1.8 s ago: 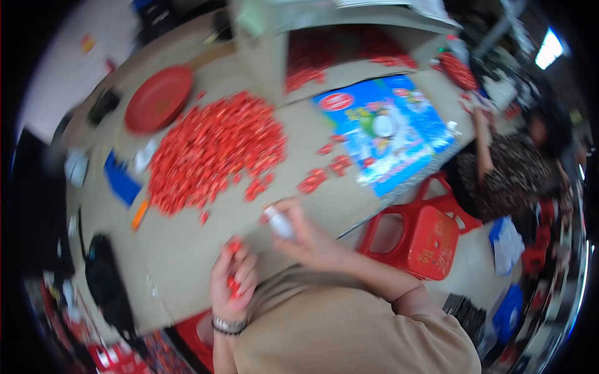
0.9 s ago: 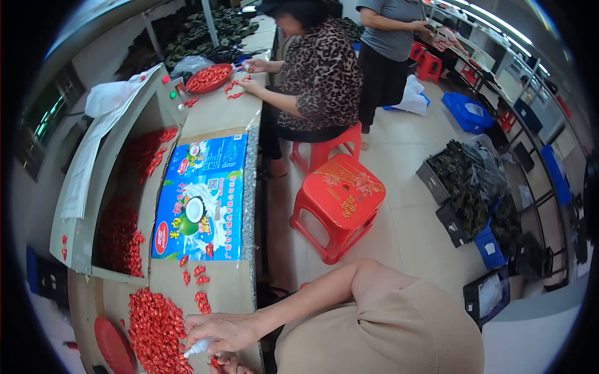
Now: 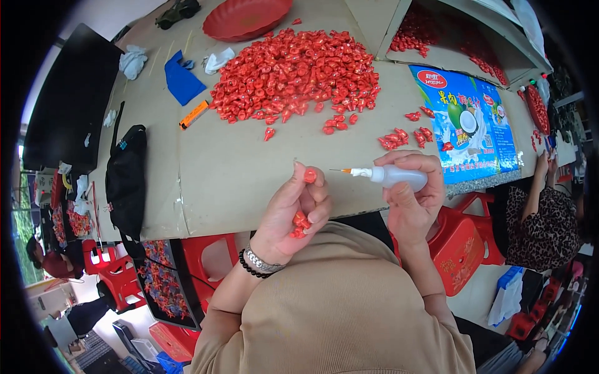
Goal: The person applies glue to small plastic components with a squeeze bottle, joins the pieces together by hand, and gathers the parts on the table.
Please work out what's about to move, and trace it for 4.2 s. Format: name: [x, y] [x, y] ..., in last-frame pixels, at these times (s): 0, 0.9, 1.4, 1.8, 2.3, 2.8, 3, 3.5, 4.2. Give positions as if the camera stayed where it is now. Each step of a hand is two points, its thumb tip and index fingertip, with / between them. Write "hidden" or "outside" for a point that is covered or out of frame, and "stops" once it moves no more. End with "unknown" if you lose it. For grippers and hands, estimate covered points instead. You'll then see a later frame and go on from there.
white squeeze glue bottle: [395, 177] [373, 192] [375, 196] [370, 185] [406, 159] [347, 149] [314, 170] [344, 167] [378, 165]
red plastic cone piece: [310, 176] [317, 181] [318, 185] [312, 179] [69, 165] [41, 204] [41, 197] [39, 170] [246, 173]
handful of red plastic pieces: [299, 224] [307, 229] [307, 233] [304, 229] [91, 172] [49, 194] [49, 186] [52, 162] [248, 231]
left hand: [292, 163]/[317, 182] [299, 163]/[321, 192] [298, 168]/[322, 197] [295, 167]/[316, 192] [61, 174]/[71, 165] [38, 214]/[41, 206] [39, 206]/[42, 198] [37, 179]/[41, 169] [227, 173]/[250, 177]
right hand: [396, 184]/[404, 166] [365, 200]/[375, 187] [367, 204]/[379, 192] [374, 192]/[386, 181] [412, 153]/[417, 133] [355, 148]/[347, 120] [321, 180]/[318, 132] unknown

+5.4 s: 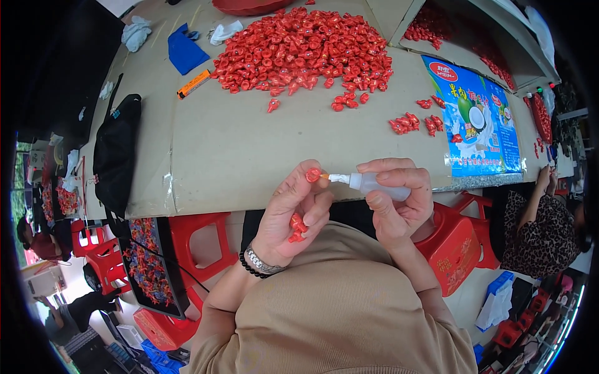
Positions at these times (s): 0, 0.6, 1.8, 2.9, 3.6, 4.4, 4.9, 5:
left hand: [298, 173]/[316, 171] [302, 174]/[317, 172] [308, 181]/[311, 167] [301, 177]/[304, 165] [308, 181]/[309, 164] [305, 178]/[312, 164] stops
right hand: [372, 192]/[385, 178] [378, 189]/[393, 174] [376, 191]/[391, 176] [381, 181]/[387, 169] [382, 179]/[391, 167] [381, 183]/[388, 170] [375, 183]/[386, 171] [375, 183]/[386, 171]

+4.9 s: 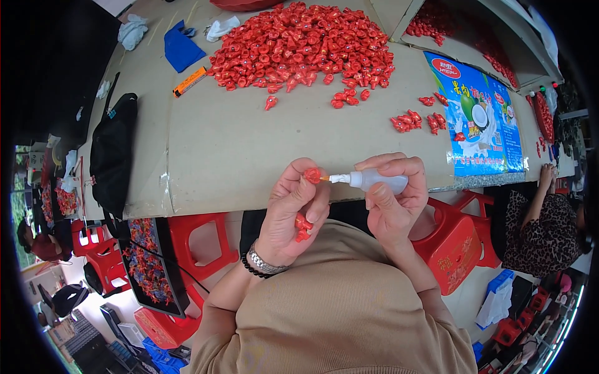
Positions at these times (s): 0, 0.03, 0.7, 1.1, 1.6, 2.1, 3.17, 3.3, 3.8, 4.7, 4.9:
white squeeze glue bottle: [377, 181] [377, 181] [395, 122] [370, 93] [350, 118] [384, 120] [379, 150] [375, 153] [370, 158] [358, 161] [359, 160]
red plastic cone piece: [313, 175] [313, 175] [304, 174] [292, 176] [291, 173] [295, 173] [317, 168] [318, 169] [323, 173] stops
red plastic cone piece: [337, 104] [337, 104] [337, 104] [337, 104] [337, 104] [337, 104] [334, 163] [331, 165] [332, 167] [328, 164] [328, 163]
handful of red plastic pieces: [302, 226] [302, 226] [296, 226] [284, 228] [283, 227] [288, 228] [305, 221] [306, 221] [312, 216] hidden hidden
left hand: [303, 179]/[314, 165] [303, 179]/[314, 165] [293, 178]/[306, 165] [284, 182]/[293, 165] [281, 178]/[292, 164] [286, 178]/[296, 164] [309, 171]/[315, 162] [311, 173]/[316, 164] [321, 175]/[321, 169] stops
right hand: [376, 184]/[388, 171] [376, 184]/[388, 171] [387, 130]/[394, 106] [354, 102]/[360, 91] [347, 118]/[347, 109] [371, 119]/[366, 108] [342, 157]/[344, 152] [337, 161]/[340, 155] [335, 165]/[340, 162] [329, 166]/[339, 161] [329, 165]/[340, 159]

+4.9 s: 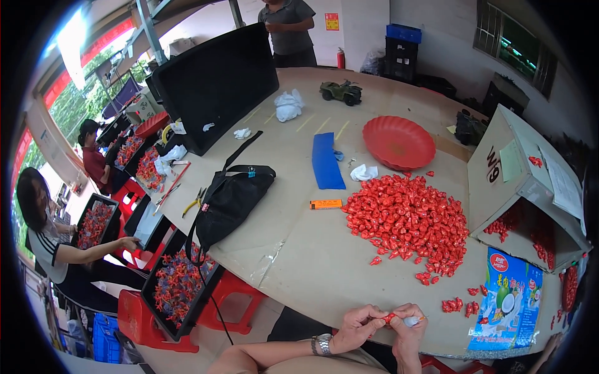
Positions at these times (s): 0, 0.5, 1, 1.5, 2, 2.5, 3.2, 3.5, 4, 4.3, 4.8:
white squeeze glue bottle: [410, 322] [409, 321] [408, 320] [410, 315] [415, 325] [420, 320] [415, 330] [412, 334] [414, 330] [417, 321] [413, 324]
red plastic cone piece: [387, 320] [384, 318] [383, 318] [386, 319] [389, 320] [391, 317] [391, 319] [391, 321] [396, 319] [397, 311] [391, 312]
red plastic cone piece: [391, 317] [393, 315] [394, 315] [394, 312] [397, 322] [404, 319] [404, 324] [403, 325] [404, 322] [405, 314] [406, 315]

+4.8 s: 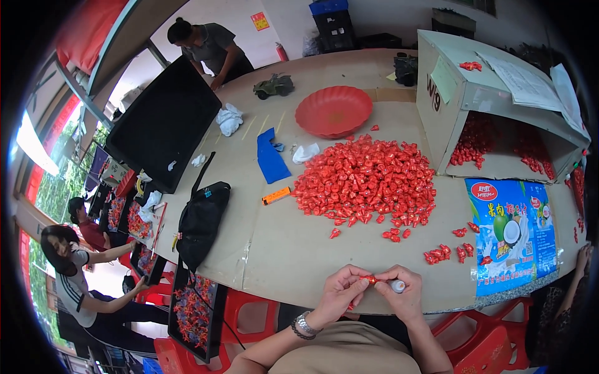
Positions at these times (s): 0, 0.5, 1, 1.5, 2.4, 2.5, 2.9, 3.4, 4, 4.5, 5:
white squeeze glue bottle: [397, 285] [396, 283] [399, 287] [401, 272] [403, 274] [402, 273] [402, 275] [417, 282] [475, 248] [429, 276] [401, 277]
red plastic cone piece: [368, 279] [366, 279] [369, 283] [370, 274] [372, 281] [372, 280] [371, 279] [385, 274] [457, 242] hidden hidden
red plastic cone piece: [373, 280] [372, 280] [375, 284] [376, 275] [377, 281] [377, 280] [375, 280] [391, 276] hidden hidden hidden
handful of red plastic pieces: [351, 306] [349, 305] [351, 308] [348, 299] [349, 303] [349, 302] [350, 303] [361, 307] [346, 285] [360, 284] [344, 293]
left hand: [365, 279]/[369, 276] [363, 281]/[368, 276] [366, 284]/[370, 279] [365, 275]/[368, 273] [370, 280]/[370, 279] [370, 280]/[370, 279] [368, 281]/[370, 278] [379, 275]/[385, 266] [335, 254]/[354, 266] [358, 275]/[366, 270] [342, 276]/[360, 266]
right hand: [377, 284]/[380, 279] [375, 281]/[380, 278] [377, 285]/[381, 282] [379, 275]/[384, 273] [379, 281]/[386, 279] [379, 280]/[385, 279] [377, 282]/[383, 279] [396, 280]/[399, 277] [464, 245]/[467, 242] [416, 280]/[428, 258] [391, 283]/[399, 264]

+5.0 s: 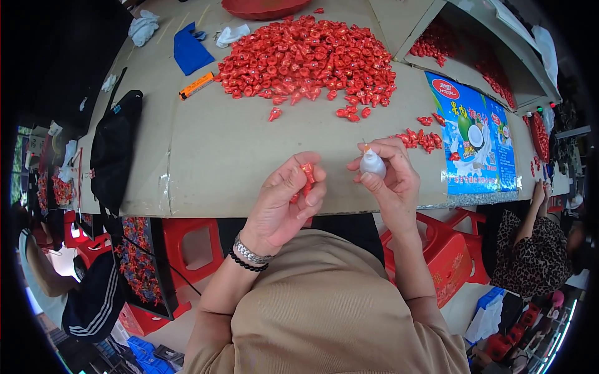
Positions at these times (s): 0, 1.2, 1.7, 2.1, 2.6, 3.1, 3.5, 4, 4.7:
white squeeze glue bottle: [373, 164] [366, 188] [364, 188] [369, 189] [372, 190] [371, 189] [371, 188] [374, 191] [371, 194]
handful of red plastic pieces: [301, 191] [304, 199] [305, 201] [304, 200] [304, 196] [310, 221] stops
left hand: [297, 166]/[317, 152] [291, 166]/[310, 177] [294, 167]/[313, 178] [294, 167]/[311, 177] [294, 166]/[311, 171] [300, 171]/[311, 169] [303, 173]/[311, 170] [306, 174]/[307, 169] [303, 176]/[298, 168]
right hand: [361, 173]/[368, 147] [358, 198]/[365, 181] [355, 196]/[365, 182] [359, 196]/[369, 183] [362, 196]/[371, 184] [362, 195]/[372, 184] [361, 199]/[372, 186] [366, 197]/[374, 184] [361, 202]/[371, 189]

